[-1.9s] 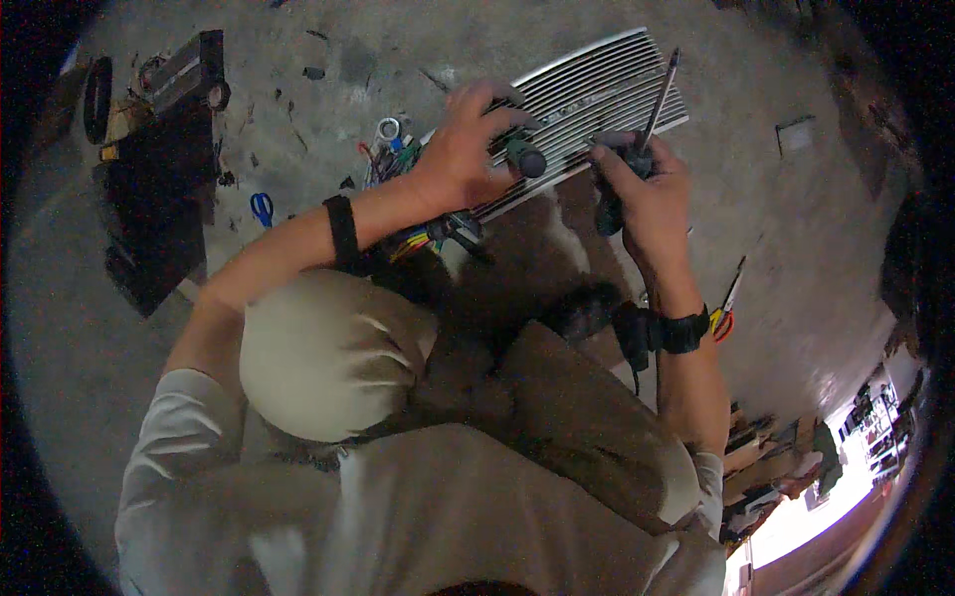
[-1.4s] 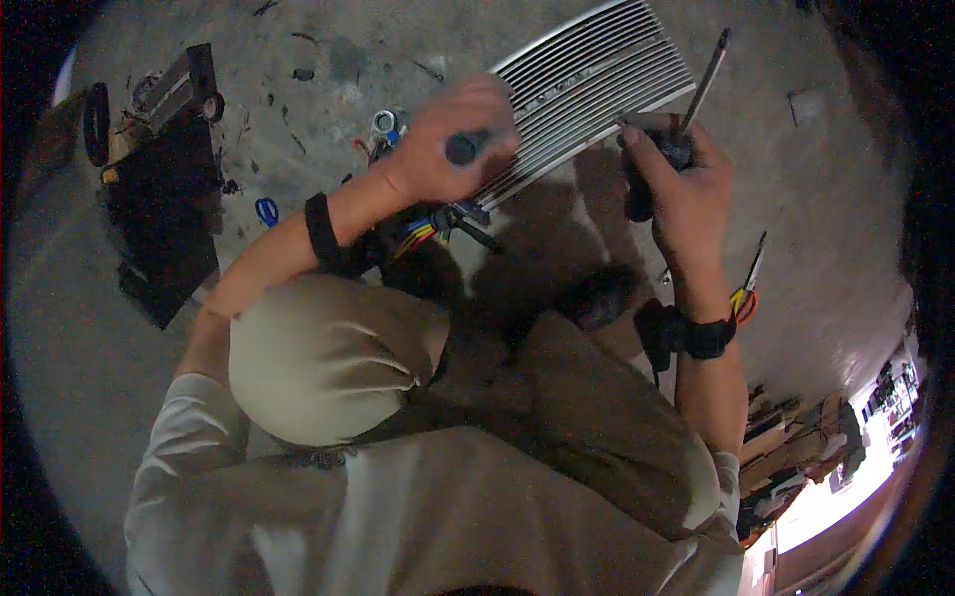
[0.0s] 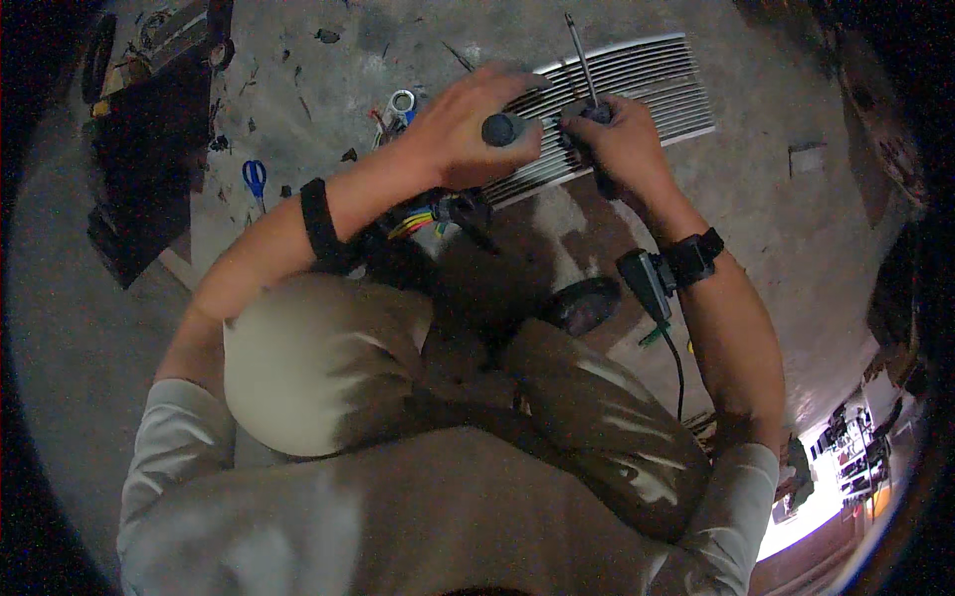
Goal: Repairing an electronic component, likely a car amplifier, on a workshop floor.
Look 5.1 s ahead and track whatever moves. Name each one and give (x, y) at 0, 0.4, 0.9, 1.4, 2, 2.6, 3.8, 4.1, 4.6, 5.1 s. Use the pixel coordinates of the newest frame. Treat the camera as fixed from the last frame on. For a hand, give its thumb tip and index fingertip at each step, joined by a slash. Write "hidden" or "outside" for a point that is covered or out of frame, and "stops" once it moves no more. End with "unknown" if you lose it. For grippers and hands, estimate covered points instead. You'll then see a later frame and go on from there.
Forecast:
black and red screwdriver: (594, 110) (590, 113) (598, 111) (594, 109) (601, 109) (662, 168) (643, 161) (636, 155) (631, 147) (623, 142)
green and black screwdriver: (501, 130) (507, 133) (513, 134) (511, 133) (511, 129) (509, 139) (528, 148) stops
left hand: (533, 134)/(532, 83) (537, 142)/(536, 83) (539, 145)/(538, 83) (539, 143)/(538, 79) (538, 141)/(530, 78) (532, 147)/(525, 78) (554, 148)/(547, 82) (549, 142)/(536, 87) (549, 150)/(532, 93) (550, 153)/(530, 101)
right hand: (563, 122)/(571, 121) (559, 123)/(574, 118) (563, 123)/(581, 117) (564, 122)/(579, 111) (572, 121)/(590, 114) (679, 209)/(673, 149) (700, 236)/(688, 179) (692, 215)/(678, 158) (681, 204)/(666, 147) (675, 195)/(665, 143)

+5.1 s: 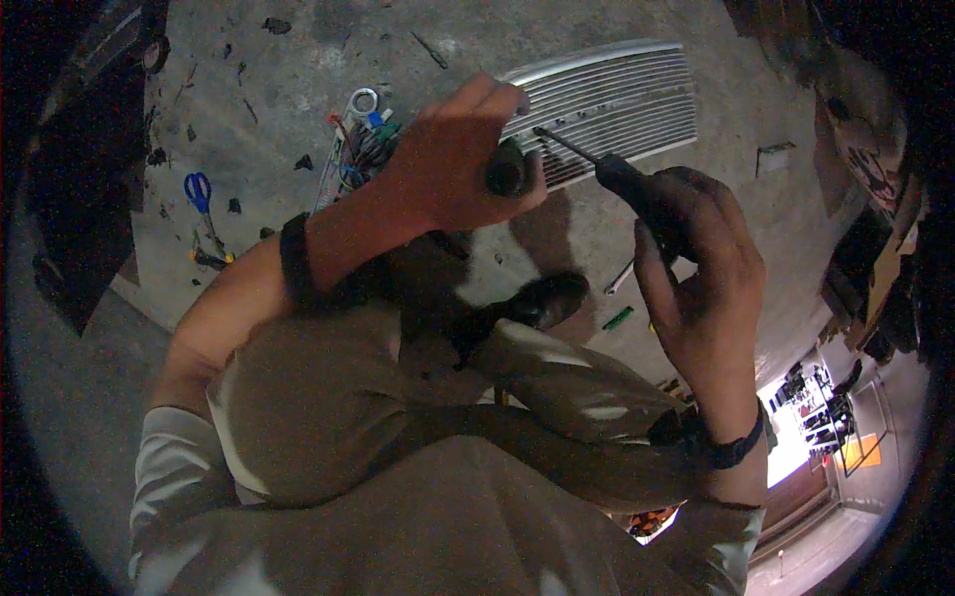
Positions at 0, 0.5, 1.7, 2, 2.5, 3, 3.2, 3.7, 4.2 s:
black and red screwdriver: (619, 179) (598, 176) (602, 181) (614, 183) (613, 180) (620, 180) (603, 188) (625, 190) (615, 222)
green and black screwdriver: (507, 168) (509, 168) (502, 171) (504, 173) (512, 172) (515, 168) (515, 169) (519, 167) (509, 198)
left hand: (534, 170)/(515, 114) (538, 170)/(520, 110) (526, 182)/(514, 108) (531, 181)/(516, 108) (542, 178)/(525, 109) (544, 182)/(527, 110) (545, 185)/(533, 108) (547, 176)/(536, 104) (537, 198)/(523, 127)
right hand: (663, 232)/(662, 188) (651, 254)/(640, 191) (632, 240)/(650, 179) (643, 242)/(653, 184) (644, 243)/(659, 193) (656, 251)/(671, 201) (627, 265)/(640, 214) (644, 252)/(668, 208) (652, 283)/(670, 231)

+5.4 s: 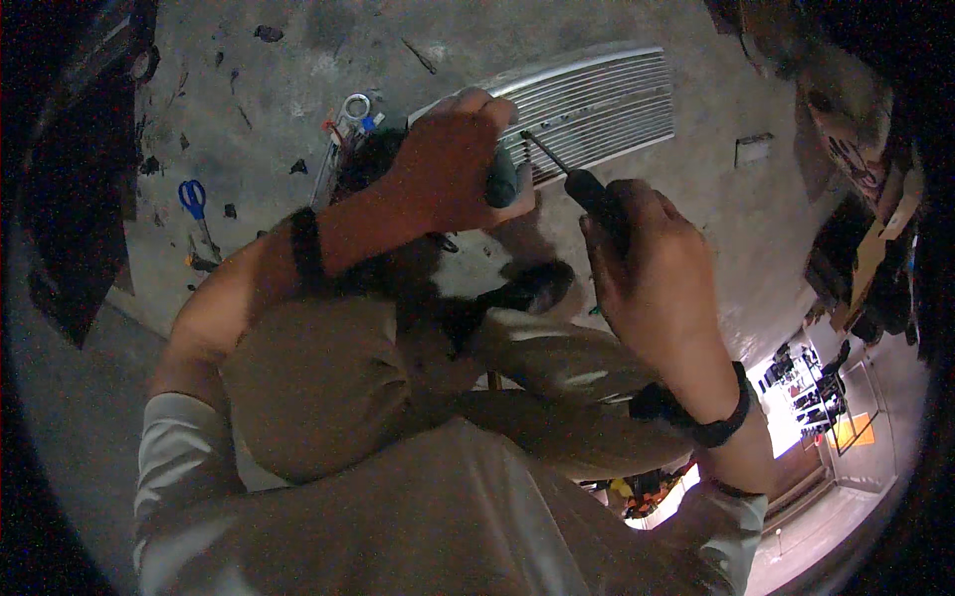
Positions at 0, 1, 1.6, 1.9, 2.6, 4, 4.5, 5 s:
black and red screwdriver: (586, 189) (551, 177) (559, 180) (559, 181) (558, 183) (561, 167) (574, 193) (551, 177)
green and black screwdriver: (501, 180) (456, 167) (472, 135) (474, 136) (495, 111) (451, 103) (480, 124) (490, 127)
left hand: (523, 183)/(499, 125) (469, 182)/(482, 104) (493, 163)/(472, 106) (503, 164)/(472, 110) (519, 135)/(478, 93) (485, 112)/(451, 113) (510, 127)/(477, 122) (516, 128)/(484, 108)
right hand: (601, 240)/(620, 200) (567, 205)/(577, 197) (564, 208)/(571, 202) (538, 232)/(582, 199) (571, 192)/(570, 182) (570, 179)/(589, 165) (579, 210)/(590, 187) (563, 196)/(567, 180)

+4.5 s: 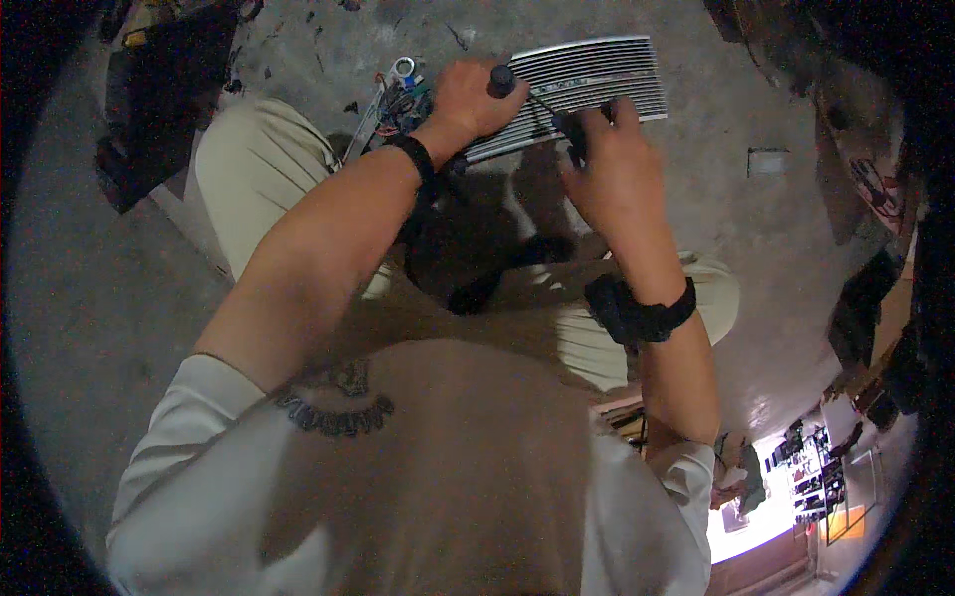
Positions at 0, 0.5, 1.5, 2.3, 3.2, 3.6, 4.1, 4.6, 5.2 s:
black and red screwdriver: (569, 127) (547, 109) (554, 84) (557, 83) (542, 97) (549, 93) (574, 87) (549, 113) (545, 104)
green and black screwdriver: (501, 80) (510, 84) (509, 82) (499, 79) (507, 88) (500, 87) (515, 98) (510, 100) (526, 105)
left hand: (527, 84)/(500, 81) (532, 85)/(508, 69) (530, 86)/(510, 63) (520, 82)/(500, 61) (532, 89)/(506, 73) (526, 93)/(500, 82) (539, 95)/(515, 66) (529, 100)/(505, 67) (524, 112)/(510, 71)
right hand: (573, 144)/(585, 124) (555, 124)/(563, 115) (565, 89)/(570, 79) (562, 90)/(574, 80) (554, 125)/(561, 114) (560, 99)/(571, 97) (575, 97)/(589, 95) (564, 148)/(566, 144) (547, 117)/(563, 102)

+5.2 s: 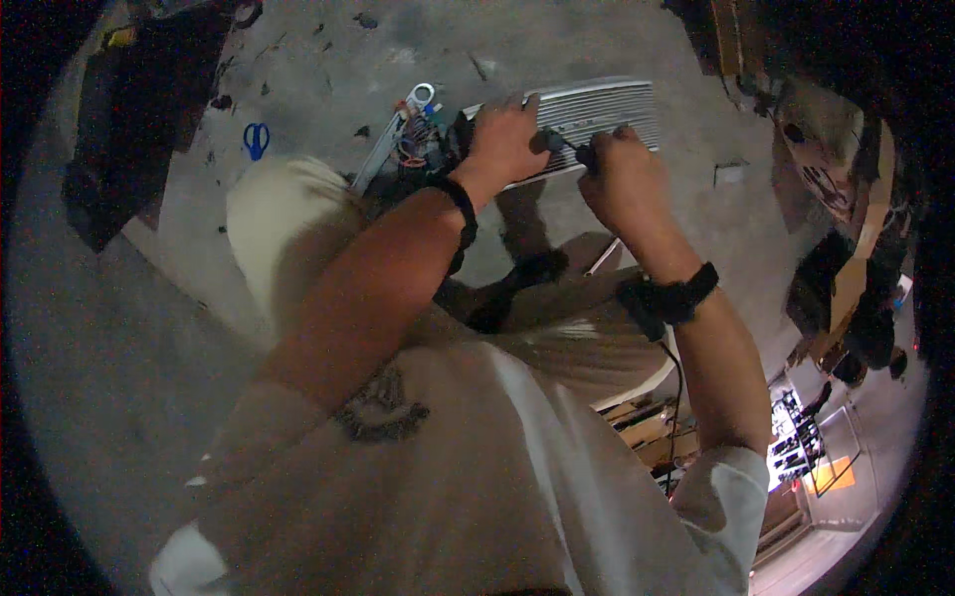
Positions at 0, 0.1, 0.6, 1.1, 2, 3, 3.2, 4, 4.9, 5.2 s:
black and red screwdriver: (585, 155) (582, 159) (581, 158) (587, 164) (590, 159) (594, 148) (592, 154) (565, 176) (582, 151) (593, 147)
green and black screwdriver: (548, 142) (550, 145) (551, 145) (551, 140) (549, 138) (514, 136) (509, 141) (502, 150) (522, 141) (520, 135)
left hand: (546, 150)/(530, 102) (546, 153)/(531, 102) (546, 153)/(531, 100) (547, 148)/(530, 98) (551, 149)/(531, 98) (537, 137)/(526, 96) (529, 134)/(526, 97) (525, 145)/(515, 116) (543, 141)/(523, 99) (543, 139)/(528, 102)
right hand: (588, 170)/(602, 153) (596, 181)/(597, 161) (592, 168)/(595, 164) (605, 194)/(598, 174) (616, 186)/(609, 171) (614, 181)/(607, 157) (601, 178)/(600, 159) (580, 205)/(579, 191) (591, 172)/(593, 167) (592, 149)/(605, 156)

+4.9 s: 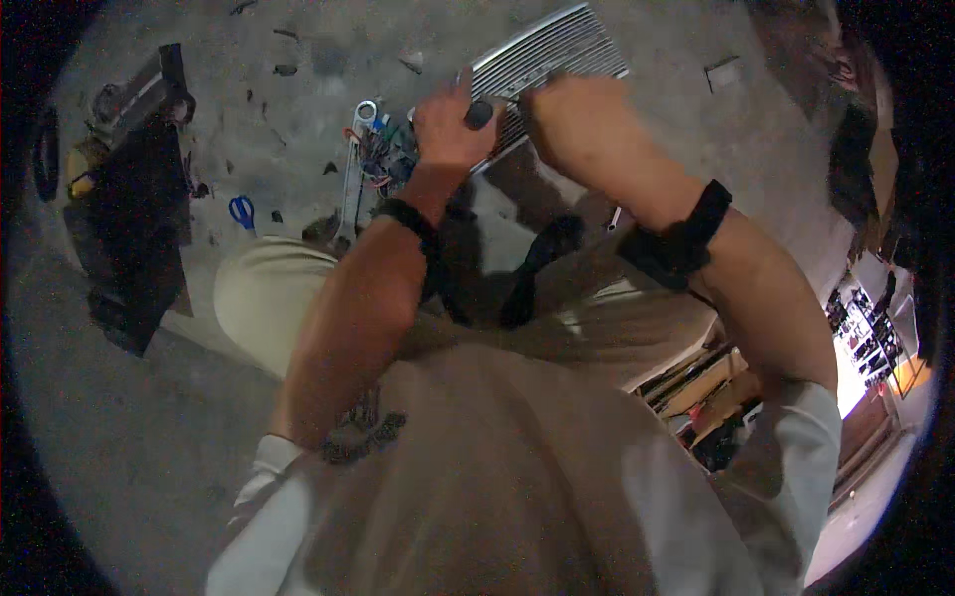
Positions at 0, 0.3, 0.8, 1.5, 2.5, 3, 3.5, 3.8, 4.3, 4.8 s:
black and red screwdriver: (524, 101) (537, 93) (538, 121) (549, 131) (549, 109) (548, 110) (546, 110) (555, 111) (550, 112) (564, 104)
green and black screwdriver: (477, 115) (472, 110) (460, 111) (458, 108) (464, 108) (479, 115) (482, 116) (482, 118) (467, 110) (472, 108)
left hand: (497, 107)/(463, 74) (495, 105)/(467, 75) (483, 99)/(471, 86) (477, 98)/(460, 76) (485, 97)/(464, 73) (499, 101)/(465, 69) (502, 105)/(467, 73) (500, 103)/(467, 68) (488, 98)/(462, 70) (487, 98)/(472, 76)
right hand: (541, 119)/(545, 113) (535, 95)/(555, 97) (538, 126)/(551, 119) (558, 154)/(561, 135) (563, 129)/(563, 116) (568, 127)/(567, 117) (567, 141)/(567, 131) (565, 121)/(580, 120) (579, 143)/(571, 127) (573, 109)/(574, 97)

